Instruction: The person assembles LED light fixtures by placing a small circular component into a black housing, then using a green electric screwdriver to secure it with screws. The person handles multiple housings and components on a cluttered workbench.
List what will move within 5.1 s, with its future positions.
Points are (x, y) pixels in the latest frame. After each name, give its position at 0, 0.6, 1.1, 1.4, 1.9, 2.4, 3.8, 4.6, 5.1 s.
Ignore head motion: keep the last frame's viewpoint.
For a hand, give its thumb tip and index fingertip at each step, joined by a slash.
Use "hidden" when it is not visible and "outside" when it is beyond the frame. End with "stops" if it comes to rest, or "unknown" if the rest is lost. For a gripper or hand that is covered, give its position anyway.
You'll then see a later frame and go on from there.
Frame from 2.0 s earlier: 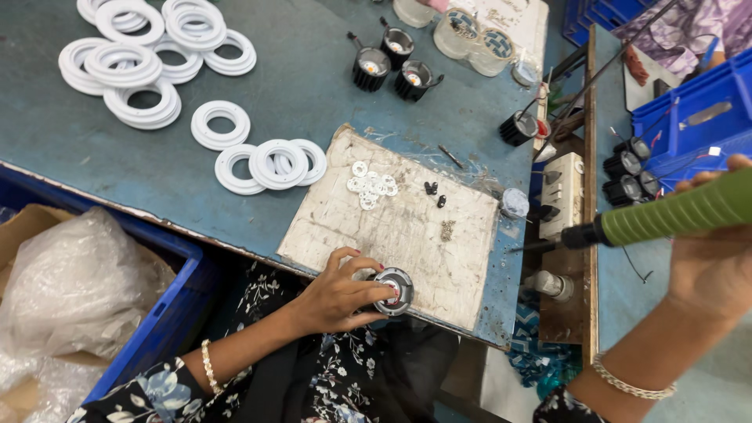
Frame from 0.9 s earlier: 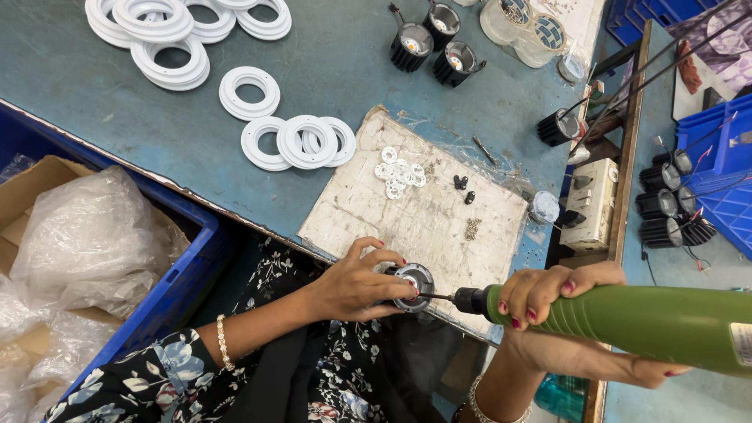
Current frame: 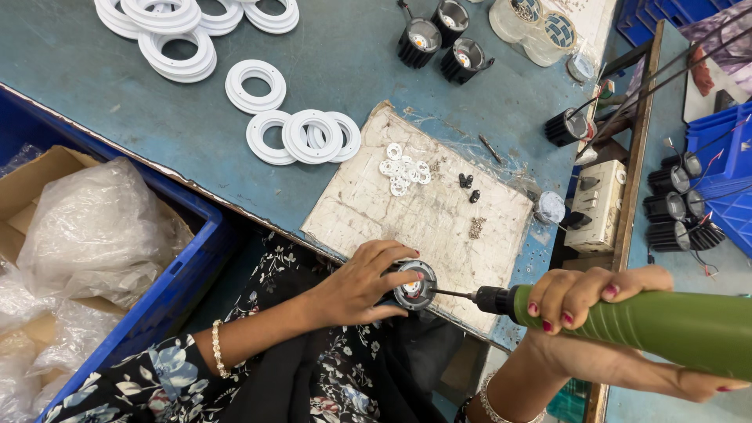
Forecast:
green electric screwdriver: (635, 322) (646, 329) (648, 331) (648, 332) (646, 329) (630, 319) (611, 326) (658, 325) (652, 257)
left hand: (405, 320)/(422, 275) (417, 314)/(427, 296) (419, 309)/(418, 301) (418, 312)/(413, 302) (424, 319)/(430, 285) (399, 313)/(410, 284) (399, 311)/(412, 284) (401, 316)/(412, 286) (411, 327)/(426, 273)
right hand: (719, 401)/(599, 316) outside/(640, 320) outside/(641, 320) outside/(628, 320) outside/(620, 319) (710, 402)/(589, 316) (643, 411)/(554, 297) outside/(678, 312) (670, 305)/(595, 237)

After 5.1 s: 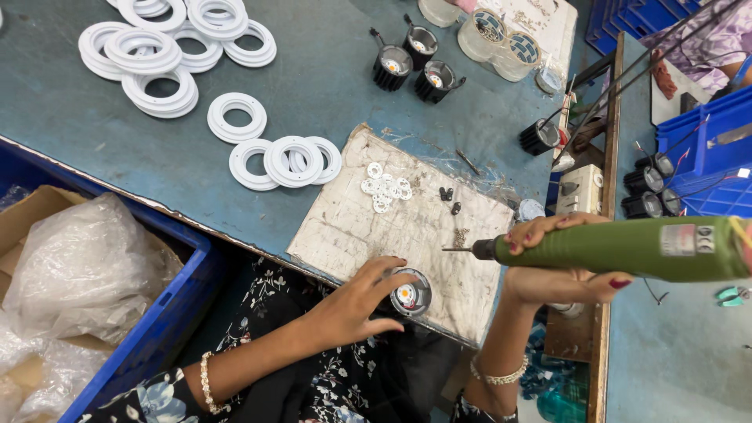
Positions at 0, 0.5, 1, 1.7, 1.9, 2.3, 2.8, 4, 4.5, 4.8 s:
green electric screwdriver: (617, 247) (621, 247) (633, 264) (627, 275) (627, 276) (626, 282) (625, 281) (598, 297) (597, 295) (587, 301)
left hand: (401, 332)/(412, 278) (401, 247)/(404, 227) (428, 266)/(430, 257) (427, 272)/(429, 267) (429, 273)/(432, 268) (427, 274)/(433, 267) (427, 279)/(430, 272) (396, 322)/(409, 290) stops
right hand: (635, 291)/(565, 232) (635, 289)/(567, 229) (711, 336)/(601, 251) (733, 348)/(622, 258) (732, 358)/(621, 263) (730, 359)/(622, 267) (729, 362)/(622, 269) (681, 372)/(577, 281) (673, 361)/(552, 279) (644, 376)/(530, 279)

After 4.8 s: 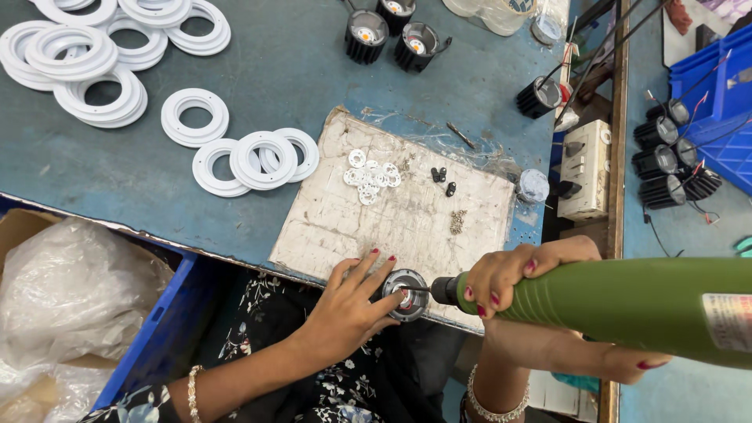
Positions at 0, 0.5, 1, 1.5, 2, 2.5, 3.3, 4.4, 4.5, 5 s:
green electric screwdriver: (599, 301) (578, 284) (587, 270) (588, 269) (584, 271) (576, 281) (610, 330) (546, 311) (548, 315) (596, 309)
right hand: (667, 385)/(533, 277) (638, 365)/(517, 265) (625, 348)/(507, 257) (599, 346)/(493, 250) (594, 348)/(496, 248) (590, 359)/(485, 260) (668, 411)/(553, 287) (564, 316)/(535, 274) (527, 285)/(533, 280) (569, 269)/(573, 272)

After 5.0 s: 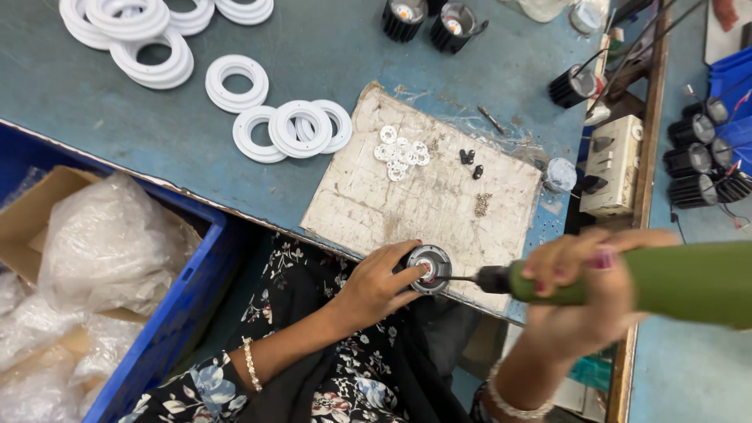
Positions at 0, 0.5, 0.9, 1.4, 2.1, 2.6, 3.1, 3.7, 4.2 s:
green electric screwdriver: (635, 282) outside stops
black finned LED housing: (428, 269) (433, 283) (443, 268) (440, 256) stops
left hand: (420, 294)/(423, 266) (436, 316)/(425, 255) (434, 248)/(439, 238) (435, 283)/(461, 218) (434, 288)/(455, 226) (437, 287)/(449, 248) (434, 287)/(448, 249) (436, 284)/(447, 259) (438, 287)/(446, 261)
right hand: (605, 251)/(608, 254) (534, 312)/(588, 298) (429, 286)/(459, 255) (458, 274)/(473, 249) (458, 269)/(465, 261) (447, 283)/(455, 282) (445, 281)/(454, 279) (445, 293)/(450, 289) (445, 288)/(453, 285)

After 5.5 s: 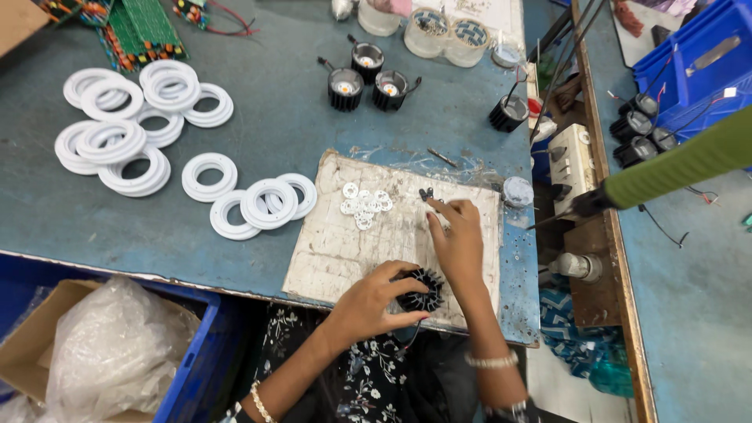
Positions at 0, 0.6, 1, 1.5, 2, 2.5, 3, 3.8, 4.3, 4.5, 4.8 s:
green electric screwdriver: (664, 174) (664, 174) (664, 174) (664, 174) (664, 174) (664, 174) (664, 174) (664, 174) (664, 174) (691, 170) (711, 181)
small black plastic clip: (423, 194) (426, 195) (432, 282) (422, 291) (420, 288) (429, 286) hidden hidden hidden hidden hidden
left hand: (424, 318)/(422, 290) (419, 319)/(421, 286) (420, 322)/(410, 266) (420, 319)/(411, 268) (416, 314)/(412, 290) (418, 295)/(418, 285) (422, 278)/(424, 278) (428, 273)/(427, 278) stops
right hand: (429, 216)/(431, 201) (423, 199)/(428, 194) (431, 293)/(429, 278) (426, 298)/(426, 289) (423, 298)/(426, 291) (426, 295)/(441, 286) (456, 230)/(463, 220) (463, 222)/(464, 221) (484, 228)/(482, 220) (479, 235)/(480, 232) (502, 238)/(502, 240)

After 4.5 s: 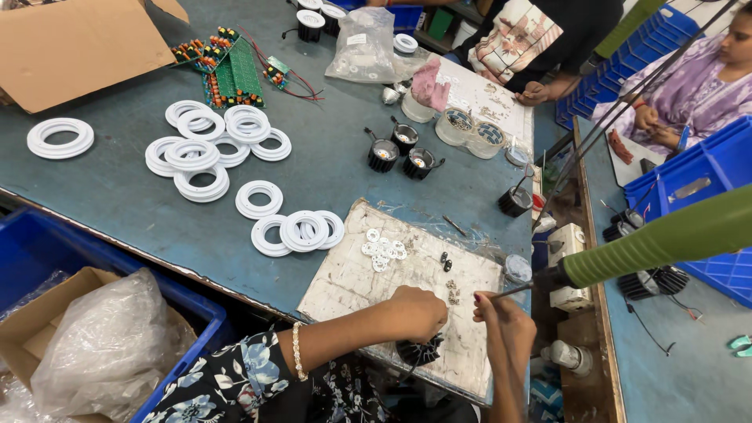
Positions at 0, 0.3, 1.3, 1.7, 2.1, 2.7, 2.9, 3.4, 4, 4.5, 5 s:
green electric screwdriver: (646, 248) (658, 256) (649, 264) (611, 248) (614, 262) (546, 302) (532, 295) (516, 282) stops
left hand: (427, 328)/(426, 332) (431, 326)/(429, 330) (425, 327)/(424, 325) (427, 325)/(429, 328) (426, 329)/(428, 330) (430, 325)/(434, 323) (428, 327)/(434, 323) (433, 325)/(437, 321) stops
right hand: (479, 298)/(479, 296) (499, 303)/(500, 306) (509, 300)/(524, 305) (689, 287)/(645, 232) (745, 271)/(648, 240) (616, 360)/(542, 304) (600, 349)/(532, 299) (582, 337)/(517, 292) (598, 342)/(525, 294) stops

